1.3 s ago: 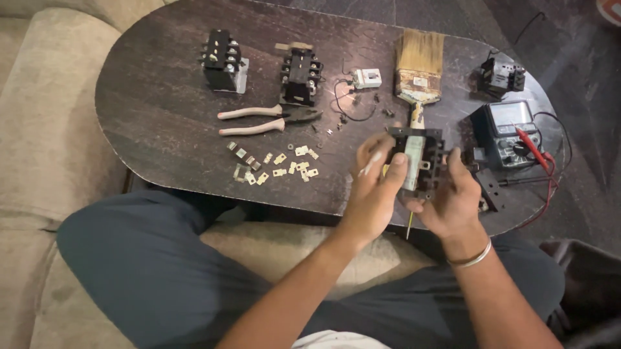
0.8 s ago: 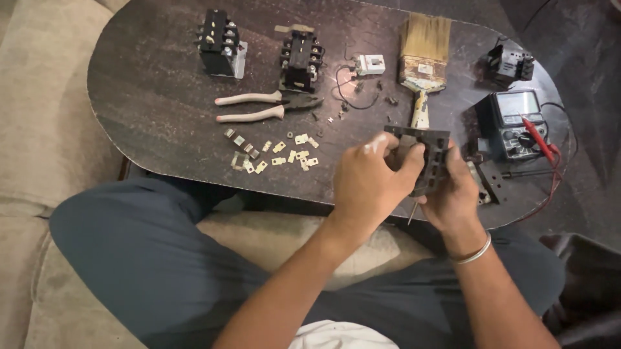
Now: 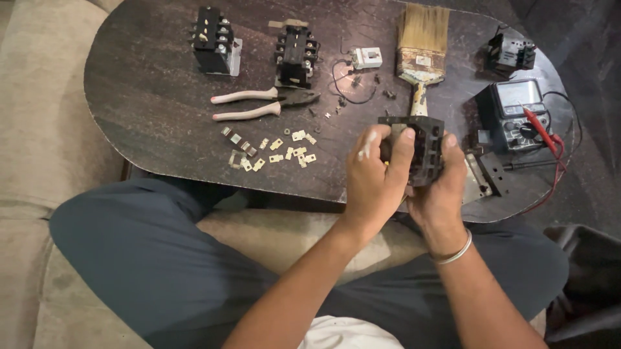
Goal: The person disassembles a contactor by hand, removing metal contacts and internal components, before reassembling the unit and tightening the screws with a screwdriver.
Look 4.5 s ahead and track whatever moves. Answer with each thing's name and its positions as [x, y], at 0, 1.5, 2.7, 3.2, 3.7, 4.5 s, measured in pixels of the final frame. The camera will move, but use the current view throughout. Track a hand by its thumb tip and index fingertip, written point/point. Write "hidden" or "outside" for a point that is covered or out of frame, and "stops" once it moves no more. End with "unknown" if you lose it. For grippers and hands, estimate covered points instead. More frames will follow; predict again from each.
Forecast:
black contactor housing with metal core: [413, 151] [390, 175] [386, 173] [389, 172] [383, 172] [382, 178]
yellow screwdriver: hidden [419, 219] [420, 202] [424, 204] [428, 202] [423, 172]
left hand: [410, 135]/[396, 137] [356, 148]/[387, 138] [369, 167]/[372, 136] [373, 164]/[376, 134] [360, 166]/[375, 132] [362, 168]/[381, 135]
right hand: [455, 135]/[417, 135] [418, 154]/[406, 152] [408, 203]/[431, 212] [413, 205]/[439, 209] [416, 201]/[433, 209] [412, 177]/[454, 170]

